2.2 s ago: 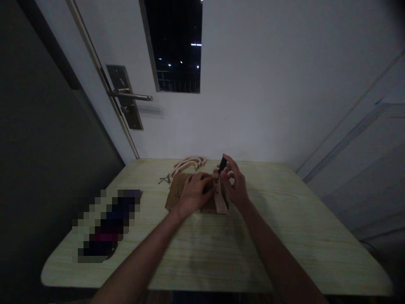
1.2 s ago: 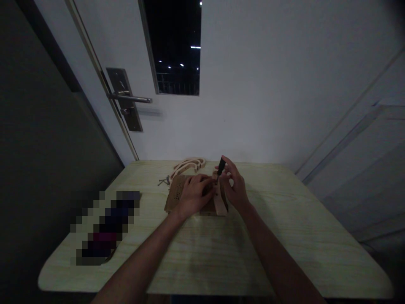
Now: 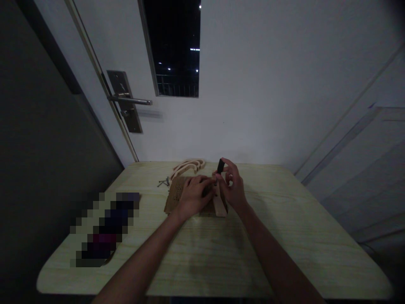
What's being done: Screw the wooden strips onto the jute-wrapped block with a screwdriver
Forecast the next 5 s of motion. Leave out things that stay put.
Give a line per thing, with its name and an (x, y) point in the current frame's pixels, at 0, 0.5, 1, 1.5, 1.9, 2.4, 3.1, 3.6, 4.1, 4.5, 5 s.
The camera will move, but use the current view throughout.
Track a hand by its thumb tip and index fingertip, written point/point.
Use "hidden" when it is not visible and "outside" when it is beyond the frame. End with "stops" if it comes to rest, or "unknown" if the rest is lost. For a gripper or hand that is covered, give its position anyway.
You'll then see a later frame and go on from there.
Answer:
black-handled screwdriver: (220, 170) (221, 170) (221, 170) (222, 171) (222, 171) (225, 174) (223, 179) (221, 181) stops
jute-wrapped block: (194, 196) (194, 197) (194, 197) (194, 196) (194, 197) (191, 186) (190, 184) stops
curved wooden strip: (217, 197) (217, 197) (216, 197) (216, 197) (215, 197) (213, 188) stops
left hand: (214, 191)/(216, 182) (214, 191)/(216, 182) (210, 186)/(213, 180) (209, 186)/(208, 184) (204, 187)/(202, 177) (200, 177)/(193, 165) (209, 182)/(192, 163) stops
right hand: (218, 175)/(222, 160) (219, 174)/(223, 159) (220, 175)/(223, 159) (220, 177)/(227, 159) (220, 177)/(226, 160) (221, 179)/(222, 171) (218, 181)/(220, 174) (220, 184)/(215, 177) stops

